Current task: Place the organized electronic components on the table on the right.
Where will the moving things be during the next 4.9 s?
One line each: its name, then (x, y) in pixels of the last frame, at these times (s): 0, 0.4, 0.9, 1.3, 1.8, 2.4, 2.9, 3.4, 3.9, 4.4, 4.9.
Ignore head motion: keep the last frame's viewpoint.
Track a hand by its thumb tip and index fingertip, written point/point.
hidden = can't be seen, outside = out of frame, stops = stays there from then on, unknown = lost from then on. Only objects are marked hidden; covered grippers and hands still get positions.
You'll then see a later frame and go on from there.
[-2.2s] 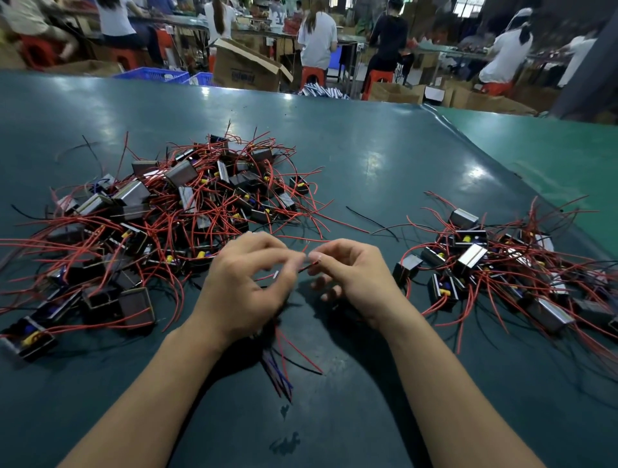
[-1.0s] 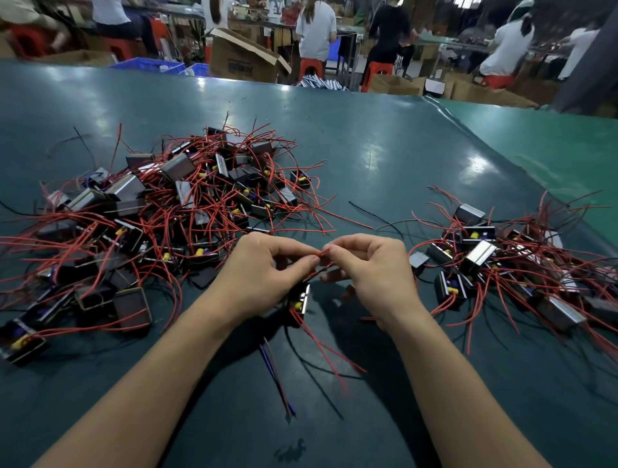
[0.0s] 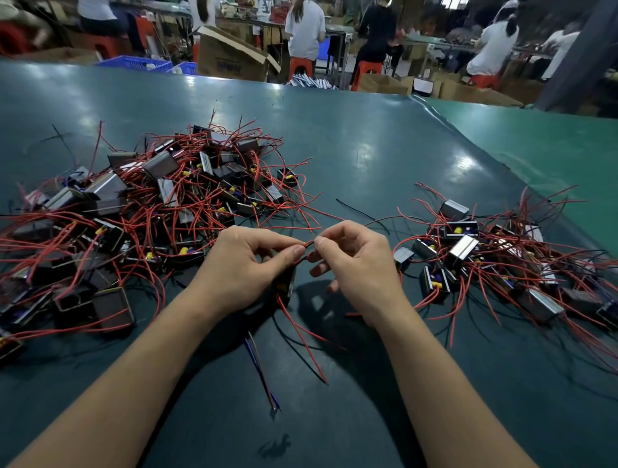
left hand: (302, 249)/(309, 242) (299, 250)/(308, 242) (296, 249)/(305, 246) (304, 257)/(310, 253) (297, 245)/(303, 244) (302, 258)/(311, 252) (300, 251)/(304, 251) (295, 249)/(299, 249) (309, 256)/(313, 256) (293, 240)/(298, 237) (297, 260)/(302, 258)
right hand: (318, 240)/(316, 245) (316, 237)/(313, 238) (311, 238)/(308, 233) (308, 247)/(318, 261) (313, 241)/(313, 246) (311, 246)/(311, 250) (307, 236)/(313, 256) (309, 241)/(312, 242) (316, 249)/(323, 265) (291, 255)/(294, 257) (302, 250)/(307, 260)

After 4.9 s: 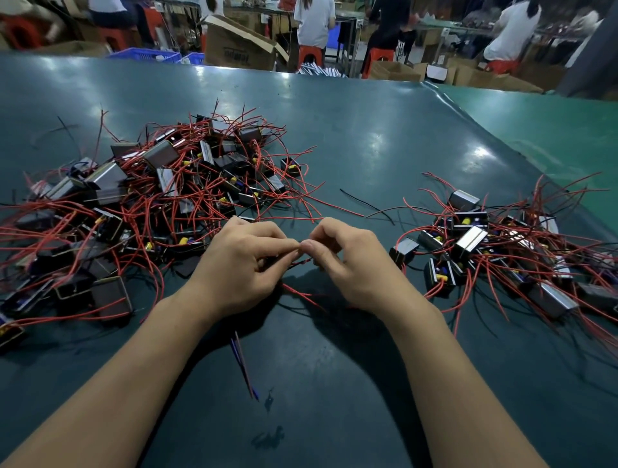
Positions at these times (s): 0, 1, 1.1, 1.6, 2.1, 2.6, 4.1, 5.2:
wired module assembly with blue and red leads: (282, 280) (276, 269) (274, 284) (430, 247) (404, 238) stops
black module with red and black wires: hidden (239, 227) (239, 227) (239, 227) (239, 227) (243, 228) (330, 248) (364, 226)
black module with red and black wires: hidden hidden hidden hidden hidden hidden (241, 246) (297, 272)
left hand: (296, 251)/(301, 250) (269, 249)/(265, 267) (267, 271)/(273, 282) (250, 221)/(253, 219) (183, 194)/(165, 183) (253, 234)/(245, 227) (261, 251)/(247, 231) (293, 243)/(262, 241)
right hand: (301, 241)/(307, 252) (310, 219)/(312, 225) (256, 261)/(259, 255) (378, 253)/(369, 240) (332, 245)/(322, 239) (321, 245)/(312, 238) (328, 235)/(332, 240) (390, 204)/(388, 193)

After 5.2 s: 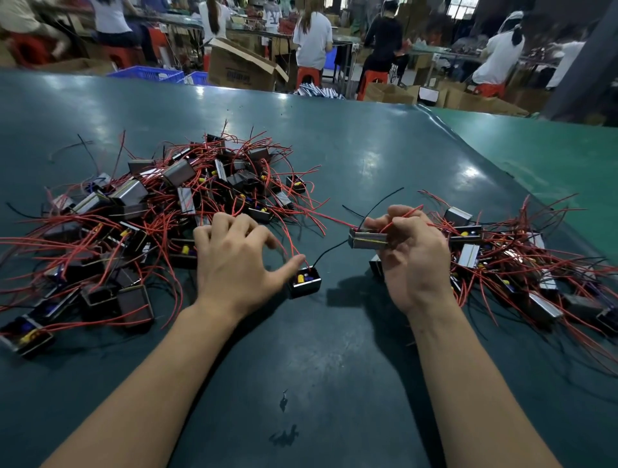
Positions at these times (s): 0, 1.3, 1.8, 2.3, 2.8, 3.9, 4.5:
black module with red and black wires: (368, 239) (351, 273) (341, 295) (340, 312) (341, 304) (334, 290) (333, 290)
black module with red and black wires: (305, 282) hidden (262, 251) (280, 284) (280, 286) (308, 305) (305, 310)
left hand: (302, 255)/(272, 253) (271, 227)/(273, 232) (255, 217)/(257, 222) (296, 237)/(298, 236) (282, 231)/(281, 241) (301, 243)/(310, 239) (311, 244)/(317, 245)
right hand: (391, 219)/(390, 210) (360, 236)/(353, 222) (335, 251)/(326, 240) (303, 269)/(304, 267) (320, 252)/(317, 256) (330, 246)/(355, 223) (329, 243)/(328, 237)

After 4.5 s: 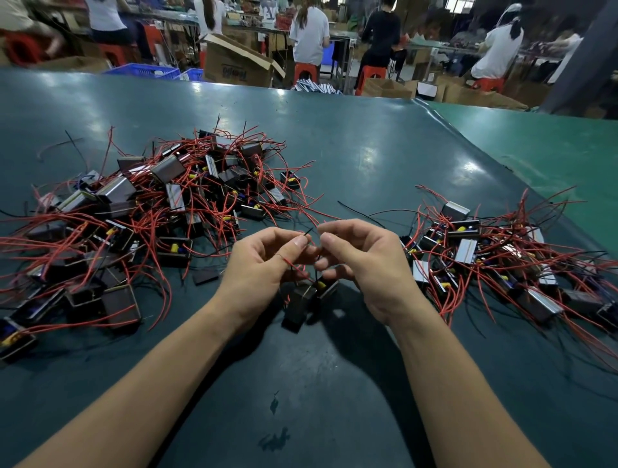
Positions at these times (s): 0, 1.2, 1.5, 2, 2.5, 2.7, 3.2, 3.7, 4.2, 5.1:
black module with red and black wires: (325, 288) (294, 290) (291, 290) (288, 288) (284, 287) (283, 286) (282, 294) (289, 286) stops
black module with red and black wires: (297, 308) (275, 310) (273, 309) hidden hidden hidden (269, 310) stops
left hand: (302, 240)/(309, 241) (305, 246)/(303, 256) (300, 254)/(298, 264) (306, 256)/(301, 265) (301, 256)/(300, 264) (298, 252)/(301, 259) (305, 257)/(309, 260) (300, 250)/(303, 253) (301, 250)/(304, 255) (285, 230)/(298, 232)
right hand: (321, 239)/(320, 233) (321, 243)/(319, 245) (318, 243)/(320, 245) (317, 250)/(320, 250) (314, 246)/(324, 265) (318, 257)/(319, 240) (319, 246)/(323, 264) (313, 234)/(330, 260) (326, 242)/(319, 230) (332, 222)/(326, 252)

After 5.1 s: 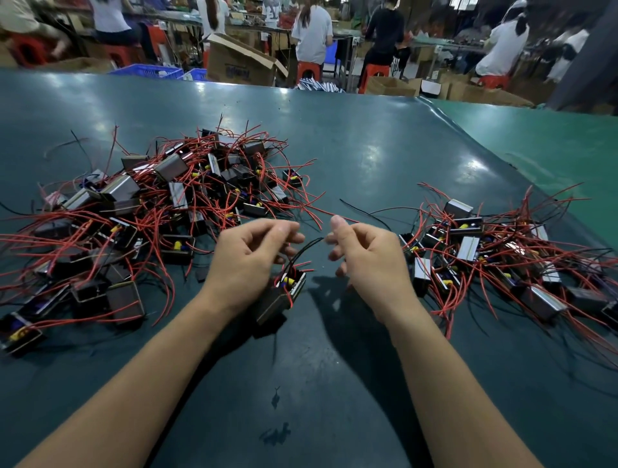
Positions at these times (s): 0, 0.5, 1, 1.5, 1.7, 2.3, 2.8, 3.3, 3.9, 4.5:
black module with red and black wires: (293, 282) (283, 282) (295, 280) (293, 282) (293, 277) (295, 284) (292, 281) (282, 274) (290, 278) (287, 280)
black module with red and black wires: (271, 306) (264, 311) (296, 313) (316, 307) (317, 297) (325, 299) (325, 301) (324, 299) (322, 296) (315, 297)
left hand: (286, 227)/(299, 229) (274, 240)/(268, 263) (289, 227)/(292, 227) (268, 217)/(271, 215) (263, 214)/(267, 213) (267, 219)/(272, 246) (274, 235)/(274, 239) (266, 232)/(266, 227) (279, 294)/(275, 293) (283, 294)/(268, 271)
right hand: (333, 219)/(327, 249) (278, 316)/(264, 294) (332, 240)/(326, 231) (341, 227)/(340, 229) (344, 225)/(343, 228) (348, 226)/(346, 225) (345, 234)/(339, 229) (342, 238)/(338, 227) (347, 233)/(342, 225) (346, 232)/(342, 224)

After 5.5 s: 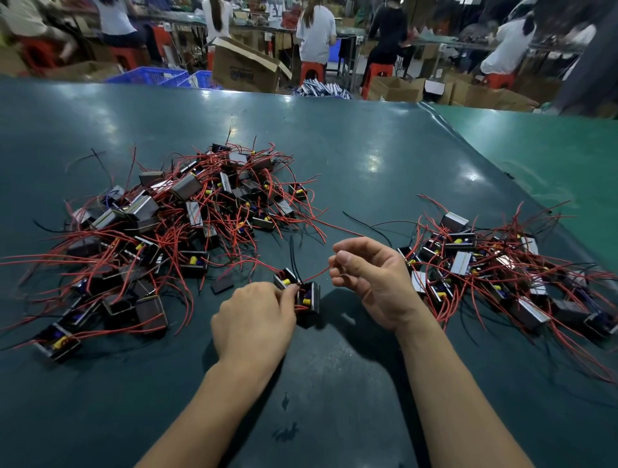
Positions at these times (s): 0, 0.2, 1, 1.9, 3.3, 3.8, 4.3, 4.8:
black module with red and black wires: (287, 281) (287, 283) (279, 279) (289, 280) (263, 258) (256, 257) (265, 255) hidden
black module with red and black wires: (308, 301) (301, 302) (296, 308) (284, 297) (278, 323) (272, 318) (267, 313) hidden
left hand: (296, 277)/(280, 300) (277, 270)/(276, 298) (272, 271)/(272, 294) (260, 253)/(264, 267) (279, 263)/(259, 299) (272, 257)/(262, 295) (250, 249)/(262, 269) (306, 263)/(310, 252)
right hand: (339, 258)/(335, 251) (336, 259)/(333, 252) (321, 257)/(322, 250) (320, 257)/(319, 252) (296, 273)/(293, 267) (293, 276)/(291, 271) (311, 263)/(312, 258) (312, 258)/(313, 252)

